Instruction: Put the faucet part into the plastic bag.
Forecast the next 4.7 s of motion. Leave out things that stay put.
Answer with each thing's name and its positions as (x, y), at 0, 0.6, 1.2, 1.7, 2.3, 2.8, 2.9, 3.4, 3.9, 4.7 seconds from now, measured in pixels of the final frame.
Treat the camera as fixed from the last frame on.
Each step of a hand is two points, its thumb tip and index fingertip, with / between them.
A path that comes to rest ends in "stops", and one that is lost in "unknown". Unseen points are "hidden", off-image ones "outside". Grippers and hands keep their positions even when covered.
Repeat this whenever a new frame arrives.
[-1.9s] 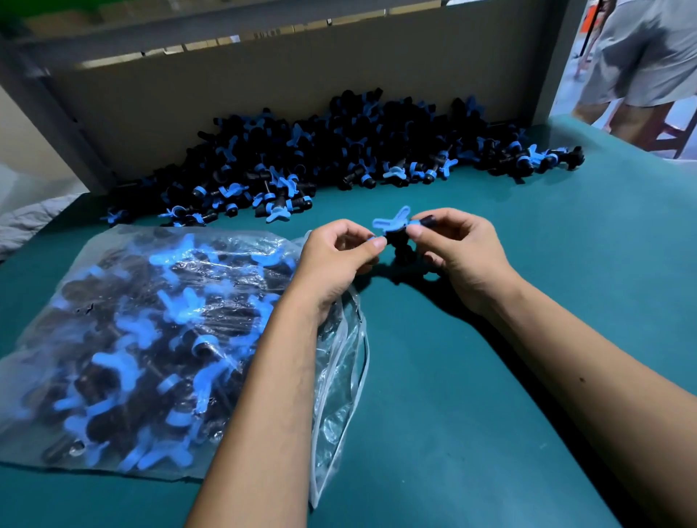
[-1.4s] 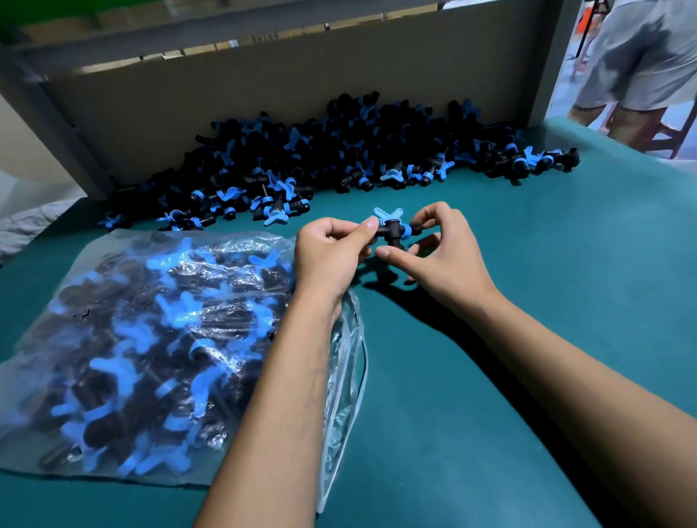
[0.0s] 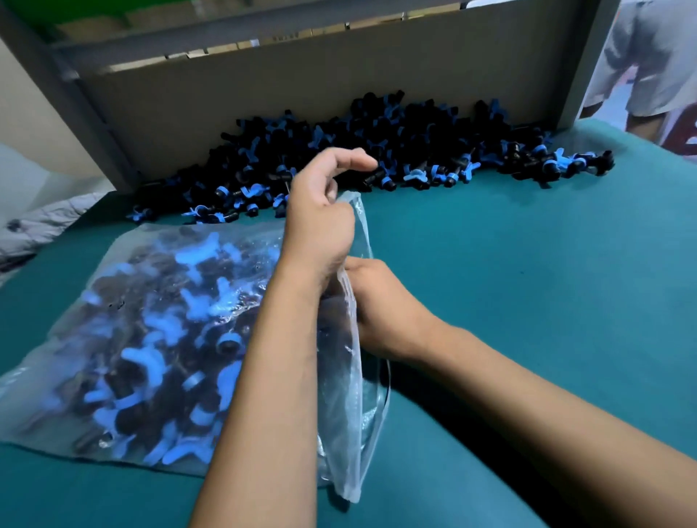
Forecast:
black faucet part with blue handle: (457, 174) (463, 168) (430, 192) (418, 234) (413, 237) (413, 237) (413, 238) (416, 221) (428, 204) (364, 269)
left hand: (337, 226)/(374, 170) (369, 241)/(378, 221) (363, 243)/(373, 226) (392, 250)/(394, 218) (403, 240)/(395, 234) (394, 237)/(393, 232) (399, 241)/(398, 235) (389, 225)/(389, 230) (409, 221)/(395, 221) (328, 221)/(373, 157)
right hand: (319, 308)/(323, 313) (442, 207)/(429, 171) (424, 217)/(419, 207) (447, 228)/(440, 220) (432, 241)/(427, 232) (425, 240)/(429, 231) (419, 248)/(423, 235) (436, 223)/(451, 227) (444, 217)/(442, 228) (362, 277)/(351, 255)

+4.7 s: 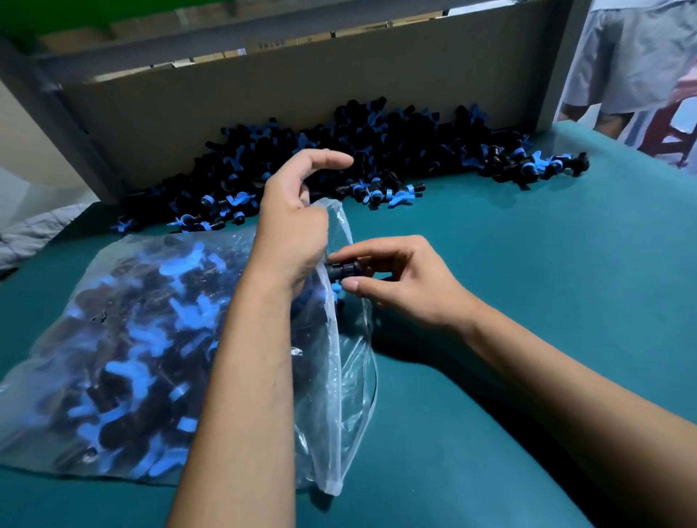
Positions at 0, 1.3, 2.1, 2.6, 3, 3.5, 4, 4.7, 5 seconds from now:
black faucet part with blue handle: (404, 196) (407, 219) (401, 244) (399, 241) (406, 237) (402, 225) (426, 217) (324, 293) hidden
left hand: (311, 228)/(353, 165) (348, 253)/(366, 236) (383, 254)/(380, 235) (385, 248)/(385, 240) (384, 245)/(382, 242) (384, 218)/(383, 234) (330, 274)/(352, 213) (315, 221)/(355, 157) (328, 229)/(374, 190)
right hand: (346, 283)/(334, 261) (400, 233)/(399, 219) (418, 245)/(413, 237) (428, 232)/(432, 225) (430, 231)/(437, 221) (404, 246)/(418, 240) (450, 225)/(432, 226) (321, 291)/(318, 288) (306, 293)/(307, 292)

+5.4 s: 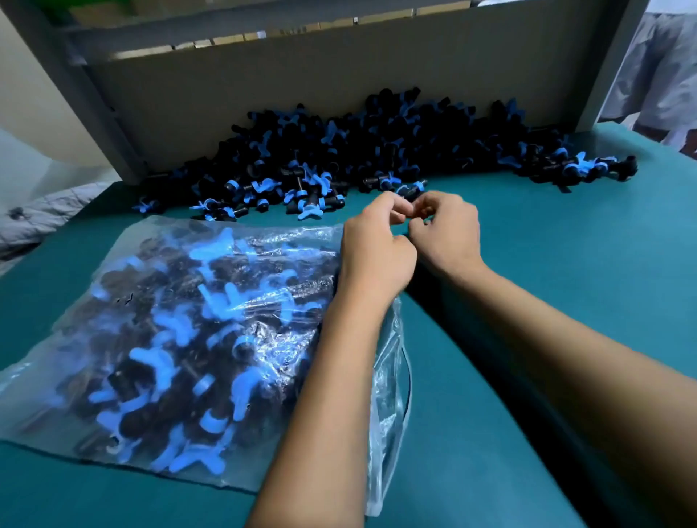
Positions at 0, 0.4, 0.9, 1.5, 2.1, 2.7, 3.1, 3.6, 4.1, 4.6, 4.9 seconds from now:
black faucet part with blue handle: (412, 192) (413, 206) (453, 217) (449, 227) (443, 231) (443, 219) (452, 212) (483, 200) (383, 279) hidden hidden
left hand: (386, 248)/(414, 219) (388, 248)/(408, 221) (411, 228)/(407, 216) (435, 242)/(430, 223) (432, 241)/(429, 224) (423, 223)/(413, 218) (445, 215)/(431, 220) (364, 260)/(392, 208) (353, 211)/(393, 141) (363, 220)/(417, 163) (365, 245)/(398, 222)
right hand: (423, 222)/(408, 212) (411, 220)/(402, 211) (463, 228)/(465, 217) (463, 232)/(450, 226) (452, 240)/(444, 235) (448, 235)/(462, 222) (447, 240)/(480, 211) (505, 215)/(479, 220) (380, 291)/(378, 272) (346, 244)/(342, 282) (416, 210)/(397, 201)

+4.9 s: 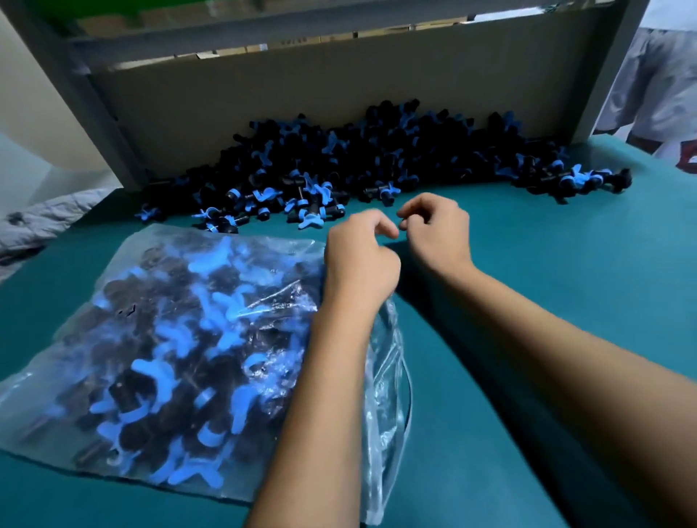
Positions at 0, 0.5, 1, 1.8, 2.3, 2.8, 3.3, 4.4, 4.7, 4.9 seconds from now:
black faucet part with blue handle: (382, 193) (382, 195) (442, 229) (450, 239) (439, 251) (438, 218) (478, 216) hidden hidden hidden
left hand: (366, 256)/(399, 234) (372, 261)/(395, 247) (385, 225)/(393, 216) (422, 249)/(417, 236) (429, 262)/(424, 247) (423, 229)/(414, 232) (403, 273)/(403, 225) (351, 242)/(388, 213) (314, 247)/(340, 230) (316, 251)/(338, 225)
right hand: (416, 221)/(398, 212) (382, 216)/(387, 208) (460, 236)/(467, 234) (475, 237)/(479, 229) (458, 251)/(456, 245) (452, 240)/(467, 237) (493, 230)/(477, 233) (412, 265)/(381, 254) (344, 230)/(358, 205) (321, 235)/(308, 184)

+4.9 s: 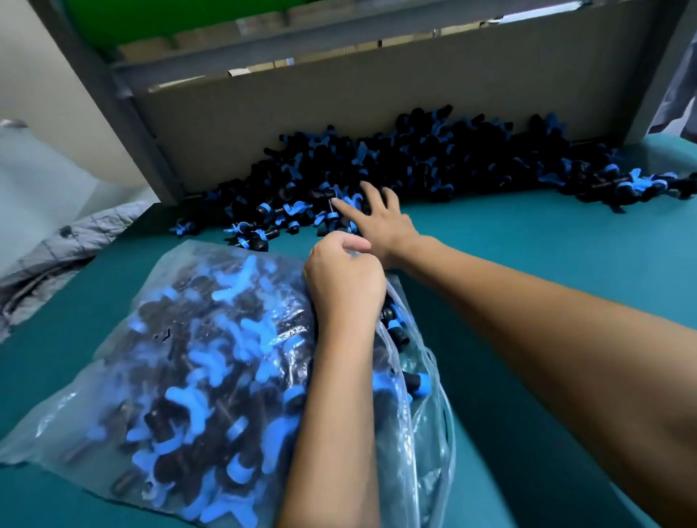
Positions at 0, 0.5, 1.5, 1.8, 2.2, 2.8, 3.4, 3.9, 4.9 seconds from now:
clear plastic zip bag of faucet parts: (240, 383) (243, 379) (247, 389) (249, 390) stops
black faucet part with blue handle: hidden hidden (493, 258) (504, 266) (497, 263) (481, 253) (484, 256) (484, 247) hidden
left hand: (350, 270)/(373, 243) (355, 278)/(380, 246) (410, 249)/(420, 230) (453, 252)/(463, 234) (478, 281)/(482, 257) (444, 262)/(440, 248) (465, 265)/(454, 260) (497, 239)/(471, 248) (408, 255)/(472, 207)
right hand: (351, 249)/(339, 197) (333, 239)/(330, 218) (513, 231)/(491, 233) (526, 241)/(502, 248) (520, 248)/(516, 249) (518, 252)/(511, 245) (516, 253)/(509, 247) (489, 262)/(493, 262) (396, 328)/(420, 343)

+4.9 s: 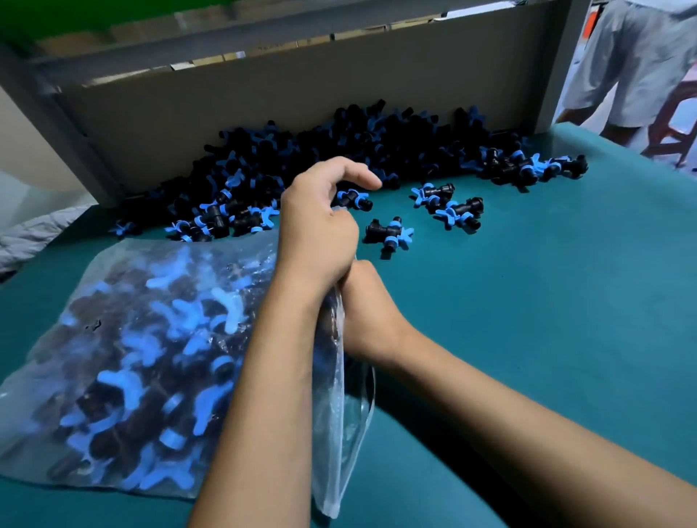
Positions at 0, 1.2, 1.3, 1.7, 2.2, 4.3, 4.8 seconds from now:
left hand: (324, 233)/(373, 187) (375, 239)/(358, 237) (375, 238)/(366, 237) (381, 259)/(375, 240) (381, 250)/(377, 234) (308, 210)/(357, 153) (343, 233)/(374, 209)
right hand: (316, 298)/(330, 306) (408, 239)/(417, 236) (406, 241)/(411, 233) (404, 246)/(402, 236) (402, 247)/(401, 237) unknown

